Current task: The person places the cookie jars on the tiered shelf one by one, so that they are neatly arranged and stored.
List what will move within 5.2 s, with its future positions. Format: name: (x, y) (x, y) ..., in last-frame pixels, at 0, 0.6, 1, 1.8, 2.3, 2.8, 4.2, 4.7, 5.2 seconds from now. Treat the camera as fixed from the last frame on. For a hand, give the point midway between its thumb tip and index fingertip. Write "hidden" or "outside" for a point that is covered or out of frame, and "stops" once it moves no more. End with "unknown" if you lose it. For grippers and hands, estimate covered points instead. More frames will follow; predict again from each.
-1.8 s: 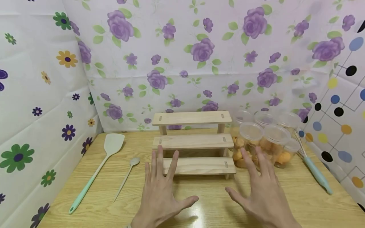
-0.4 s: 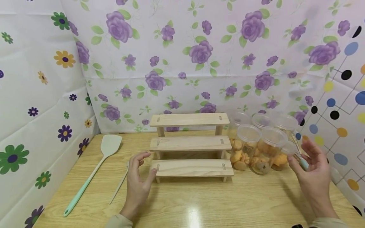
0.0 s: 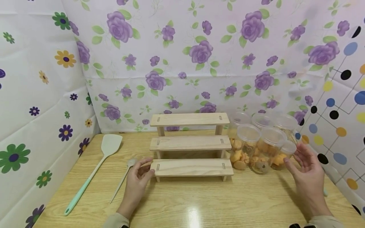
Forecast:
small clear cookie jar: (283, 156) (284, 155) (285, 155) (290, 152) (297, 146) (310, 131) (254, 103) (221, 104) (196, 106)
right hand: (287, 151) (277, 155) (275, 155) (281, 152) (289, 147) (300, 133) (248, 106) (216, 107) (193, 108)

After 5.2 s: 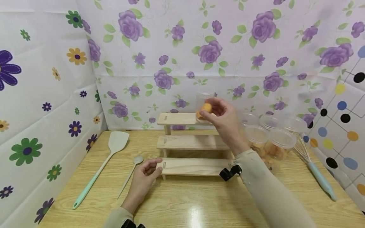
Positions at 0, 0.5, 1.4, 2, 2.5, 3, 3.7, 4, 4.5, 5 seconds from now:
small clear cookie jar: (204, 106) (186, 106) (171, 106) stops
right hand: (201, 107) (183, 106) (169, 107) (174, 105) (184, 101) (203, 100) (245, 102) (271, 106) (289, 128) (286, 145)

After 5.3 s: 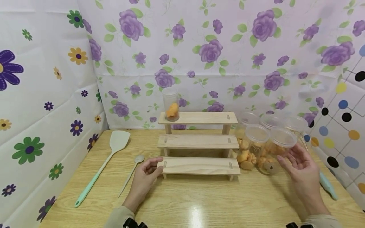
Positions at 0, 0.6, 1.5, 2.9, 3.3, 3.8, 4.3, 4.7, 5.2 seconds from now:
tall clear jar with chocolate chip cookie: (275, 151) (275, 151) (275, 151) (295, 129) (288, 111) (260, 101) (222, 94) (207, 95) (198, 96)
right hand: (279, 149) (269, 154) (269, 155) (285, 136) (280, 121) (252, 108) (218, 99) (204, 99) (196, 101)

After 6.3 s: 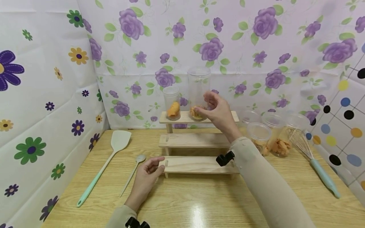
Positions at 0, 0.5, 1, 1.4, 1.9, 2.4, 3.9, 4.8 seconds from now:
tall clear jar with round and orange cookies: (257, 139) (257, 139) (257, 139) (257, 139) (257, 139) (257, 139) (254, 146) (258, 134)
right hand: (198, 101) (214, 94) (250, 98) (268, 115) (267, 135) (257, 144) (249, 149) (254, 138)

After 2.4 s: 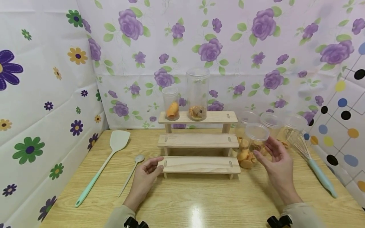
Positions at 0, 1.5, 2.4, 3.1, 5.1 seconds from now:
tall clear jar with round and orange cookies: (252, 146) (252, 146) (256, 134) (255, 117) (228, 95)
right hand: (256, 144) (247, 150) (252, 138) (250, 122) (225, 99)

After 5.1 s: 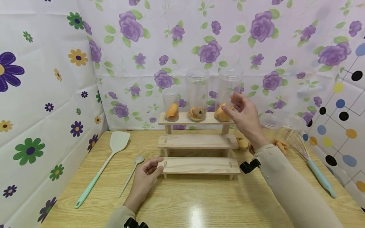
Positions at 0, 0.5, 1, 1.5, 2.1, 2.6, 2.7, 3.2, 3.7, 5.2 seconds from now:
tall clear jar with orange cookies: (287, 136) (287, 136) (287, 136) (287, 136) (287, 136) (287, 136) (287, 136) (287, 136) (284, 136) (298, 124)
right hand: (224, 100) (227, 100) (242, 100) (268, 109) (298, 114) (297, 122) (296, 124) (285, 134) (278, 138) (295, 126)

